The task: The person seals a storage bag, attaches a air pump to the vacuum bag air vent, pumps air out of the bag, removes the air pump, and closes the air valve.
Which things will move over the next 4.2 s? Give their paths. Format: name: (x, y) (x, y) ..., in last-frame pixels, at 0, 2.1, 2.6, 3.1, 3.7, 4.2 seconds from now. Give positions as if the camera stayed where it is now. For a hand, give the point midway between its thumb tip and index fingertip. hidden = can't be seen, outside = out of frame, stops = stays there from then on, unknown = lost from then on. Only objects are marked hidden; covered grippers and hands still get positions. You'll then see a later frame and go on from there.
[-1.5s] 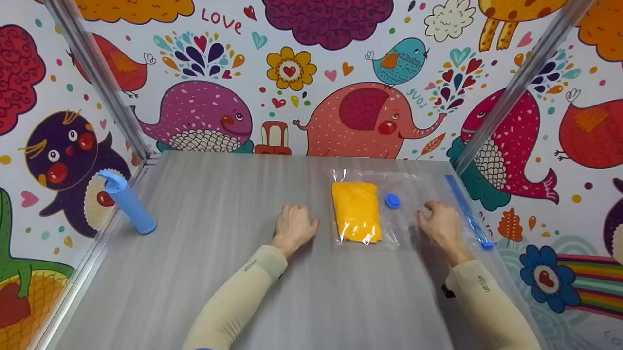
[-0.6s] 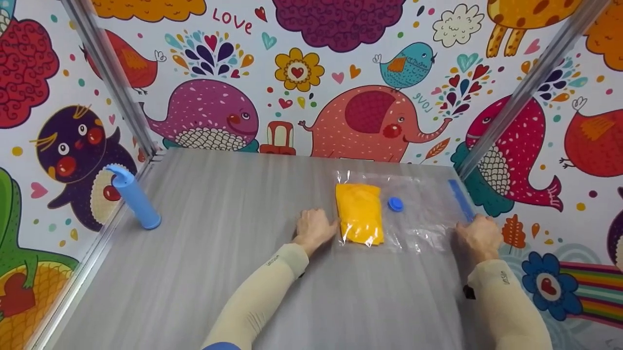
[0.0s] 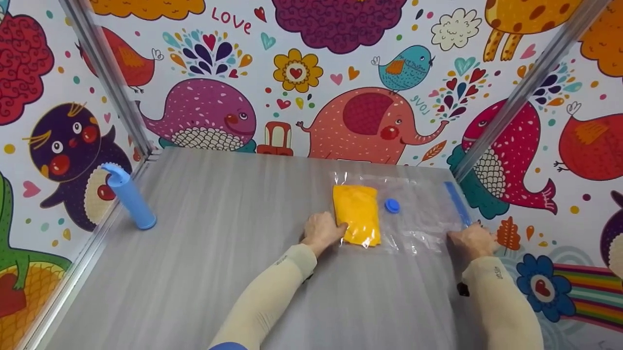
clear vacuum storage bag with yellow cloth: (404, 214) (392, 213) (384, 212) (374, 210) (361, 208) (348, 209)
left hand: (340, 234) (325, 233) (316, 231) (305, 229) (289, 227) (274, 229)

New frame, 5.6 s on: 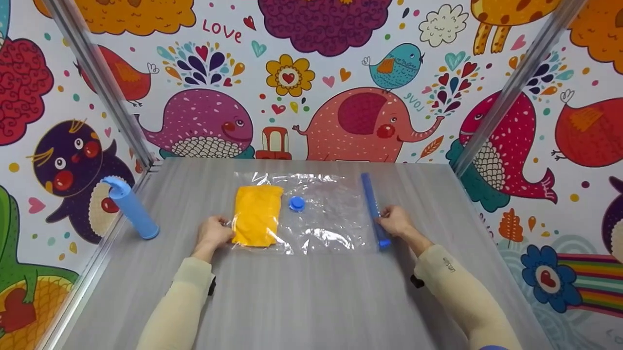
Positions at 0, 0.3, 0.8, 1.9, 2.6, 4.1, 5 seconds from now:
clear vacuum storage bag with yellow cloth: (307, 212) (300, 212) (288, 211) (284, 212) (281, 210) (275, 211) (273, 211)
small blue zipper slider clip: (385, 243) (378, 243) (366, 244) (352, 234) (346, 223) (317, 209) (316, 210)
left hand: (229, 235) (221, 235) (209, 235) (234, 224) (296, 222) (316, 226) (317, 223)
right hand: (378, 224) (372, 224) (360, 224) (353, 217) (347, 206) (327, 200) (312, 218)

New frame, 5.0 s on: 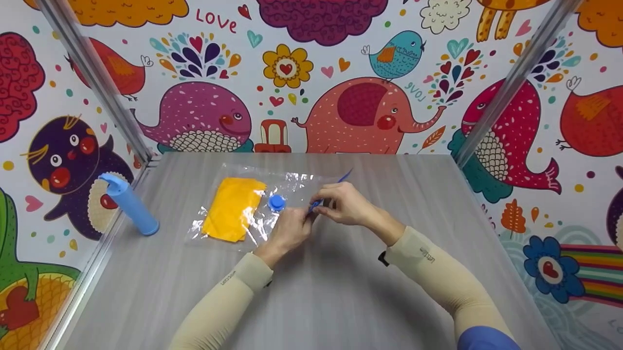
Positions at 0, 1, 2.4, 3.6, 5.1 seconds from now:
small blue zipper slider clip: (316, 204) (316, 203) (321, 202) (324, 201) (330, 198)
right hand: (312, 212) (311, 207) (317, 206) (322, 205) (326, 203)

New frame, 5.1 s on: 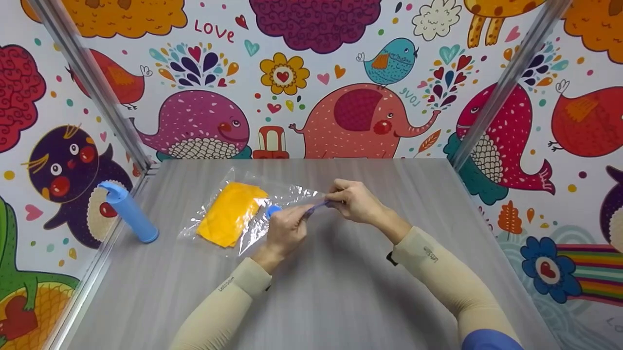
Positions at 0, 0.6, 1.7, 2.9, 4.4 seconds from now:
small blue zipper slider clip: (328, 202) (330, 200) (335, 199) (338, 199) (343, 197)
right hand: (324, 207) (326, 206) (331, 205) (334, 205) (338, 203)

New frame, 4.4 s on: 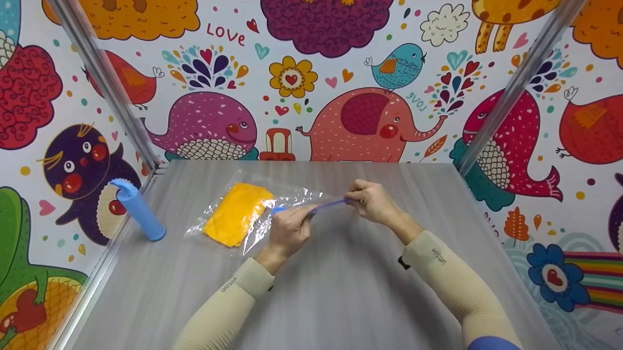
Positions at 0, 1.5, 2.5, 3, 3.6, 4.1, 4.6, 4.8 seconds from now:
small blue zipper slider clip: (349, 199) (355, 199) (357, 198) (359, 197) (360, 197) (361, 195) (364, 195) (367, 195)
right hand: (344, 205) (351, 204) (353, 203) (355, 203) (356, 202) (358, 201) stops

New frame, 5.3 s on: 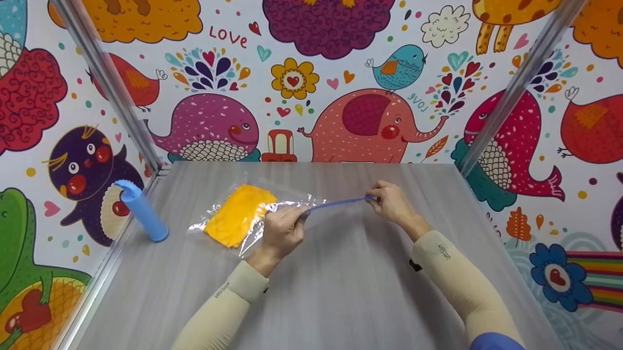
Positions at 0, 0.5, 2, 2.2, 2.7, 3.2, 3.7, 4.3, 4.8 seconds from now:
clear vacuum storage bag with yellow cloth: (276, 211) (277, 211) (279, 212) (279, 213) (280, 214) (280, 214) (283, 216) (292, 218) (298, 219)
small blue zipper slider clip: (370, 196) (371, 185) (361, 183) (361, 182) (361, 178) (357, 172) (351, 167) (349, 166) (358, 166)
left hand: (309, 215) (308, 212) (319, 221) (320, 221) (322, 228) (306, 224) (267, 206) (228, 220) (234, 227)
right hand: (365, 203) (365, 195) (346, 203) (346, 204) (346, 204) (348, 206) (350, 206) (353, 209) (365, 208)

